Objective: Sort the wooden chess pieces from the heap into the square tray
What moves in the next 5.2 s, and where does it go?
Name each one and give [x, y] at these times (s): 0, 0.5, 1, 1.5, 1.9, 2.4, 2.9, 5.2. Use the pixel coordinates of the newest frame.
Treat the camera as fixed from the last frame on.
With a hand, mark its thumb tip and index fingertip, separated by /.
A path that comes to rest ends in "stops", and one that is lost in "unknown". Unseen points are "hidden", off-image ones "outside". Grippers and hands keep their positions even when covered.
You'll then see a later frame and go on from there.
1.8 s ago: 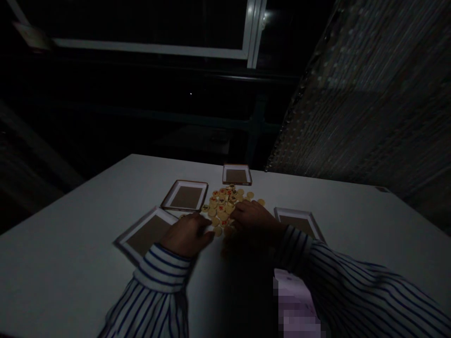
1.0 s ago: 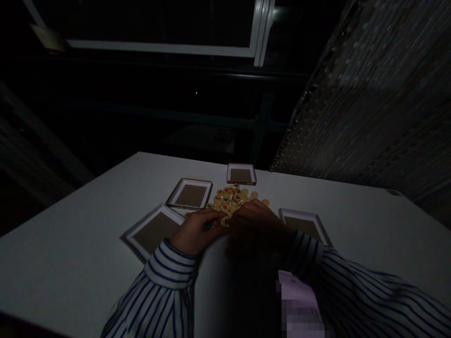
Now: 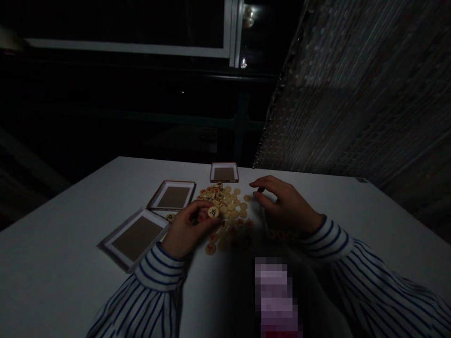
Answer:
round wooden chess piece: [213, 212] [236, 192] [260, 201] [265, 209] [266, 207] [266, 205] hidden hidden
left hand: [218, 219]/[213, 208] [243, 199]/[235, 188] [267, 203]/[260, 198] [264, 206]/[260, 206] [266, 206]/[264, 204] [266, 206]/[263, 206] [267, 207]/[265, 207] [276, 232]/[279, 234]
right hand: [258, 195]/[250, 186] [272, 192]/[263, 184] [279, 194]/[271, 188] [277, 214]/[270, 211] [274, 210]/[270, 210] [273, 206]/[268, 207] [272, 206]/[263, 204] unknown

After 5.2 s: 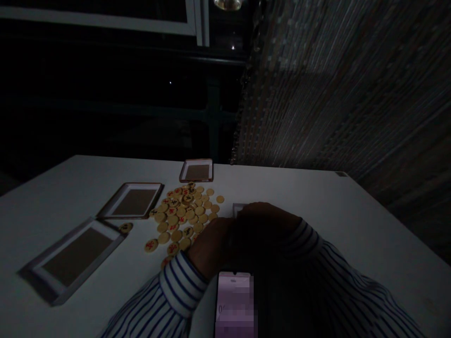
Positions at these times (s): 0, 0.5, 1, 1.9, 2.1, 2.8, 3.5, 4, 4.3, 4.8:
left hand: [242, 239]/[247, 240] [239, 240]/[246, 237] [234, 235]/[236, 220] [172, 203]/[173, 199] [173, 216]/[176, 212] [170, 218]/[180, 206] [167, 215]/[177, 202] [164, 211]/[172, 196] [171, 210]/[176, 202] [186, 217]/[192, 211]

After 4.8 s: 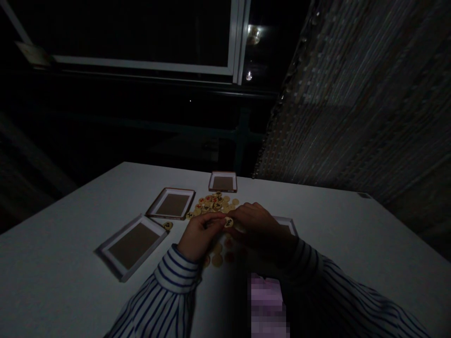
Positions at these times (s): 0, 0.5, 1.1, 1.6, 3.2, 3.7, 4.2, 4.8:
round wooden chess piece: [228, 223] [247, 225] [270, 222] [270, 228] hidden hidden hidden hidden
left hand: [226, 220]/[228, 216] [247, 223]/[247, 218] [270, 221]/[267, 219] [269, 226]/[265, 225] [263, 236]/[268, 234] [262, 237]/[266, 232] [262, 237]/[267, 234] [253, 227]/[256, 221]
right hand: [230, 229]/[227, 218] [253, 231]/[246, 221] [275, 225]/[267, 220] [278, 228]/[269, 224] [273, 244]/[270, 240] [273, 244]/[273, 241] [275, 244]/[273, 242] [282, 225]/[276, 225]

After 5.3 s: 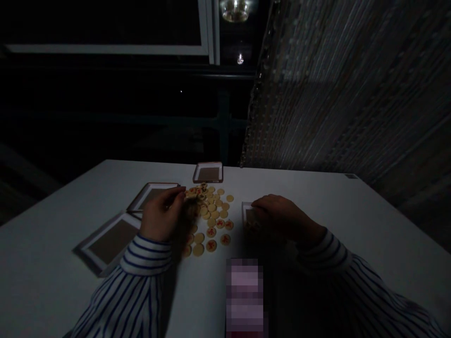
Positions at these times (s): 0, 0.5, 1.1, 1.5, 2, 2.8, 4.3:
left hand: [184, 194]/[185, 189] [179, 198]/[183, 193] [178, 200]/[182, 193] [181, 201]/[186, 195] [196, 211]/[197, 199] [197, 208]/[199, 202] [182, 203]/[185, 199]
right hand: [258, 210]/[253, 207] [217, 212]/[216, 209] [205, 215]/[205, 212] [201, 203]/[203, 200] [199, 199]/[202, 200] [201, 205]/[200, 203] [213, 210]/[215, 204]

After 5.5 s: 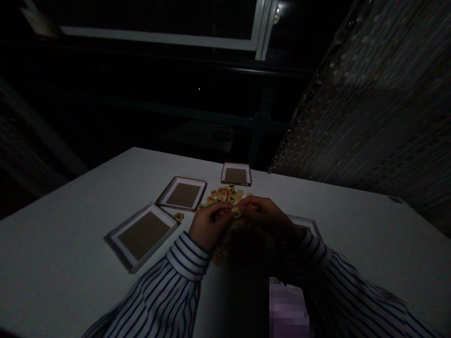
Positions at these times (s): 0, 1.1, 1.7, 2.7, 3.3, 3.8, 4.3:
round wooden chess piece: hidden hidden hidden [224, 212] [225, 212] [228, 206] [259, 220]
left hand: [235, 213]/[234, 209] [217, 207]/[216, 203] [223, 221]/[220, 215] [224, 209]/[226, 209] [226, 210]/[224, 210] [228, 207]/[224, 205] [259, 219]/[253, 216]
right hand: [240, 209]/[236, 210] [267, 227]/[267, 224] [249, 219]/[248, 213] [228, 220]/[223, 207] [228, 219]/[225, 205] [258, 207]/[252, 194] [288, 218]/[278, 207]

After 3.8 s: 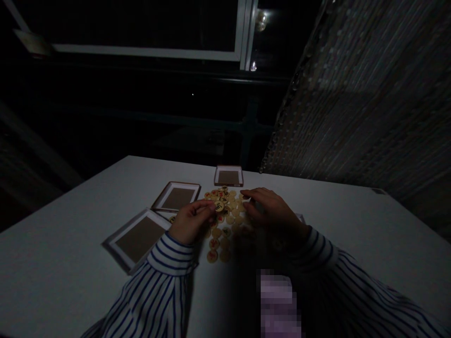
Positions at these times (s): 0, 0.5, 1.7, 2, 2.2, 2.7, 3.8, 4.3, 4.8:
round wooden chess piece: [219, 206] [247, 217] hidden hidden hidden hidden hidden hidden hidden
left hand: [218, 206]/[216, 205] [246, 215]/[243, 214] [279, 225]/[279, 223] [279, 227]/[280, 224] [281, 229]/[281, 222] [278, 229]/[277, 225] [281, 230]/[279, 224] [279, 227]/[277, 223] [280, 225]/[279, 222]
right hand: [246, 205]/[241, 193] [273, 213]/[265, 203] [296, 229]/[285, 220] [295, 229]/[284, 221] [293, 228]/[282, 221] [294, 232]/[280, 222] [292, 229]/[283, 222] [293, 233]/[281, 222] [286, 228]/[279, 224]

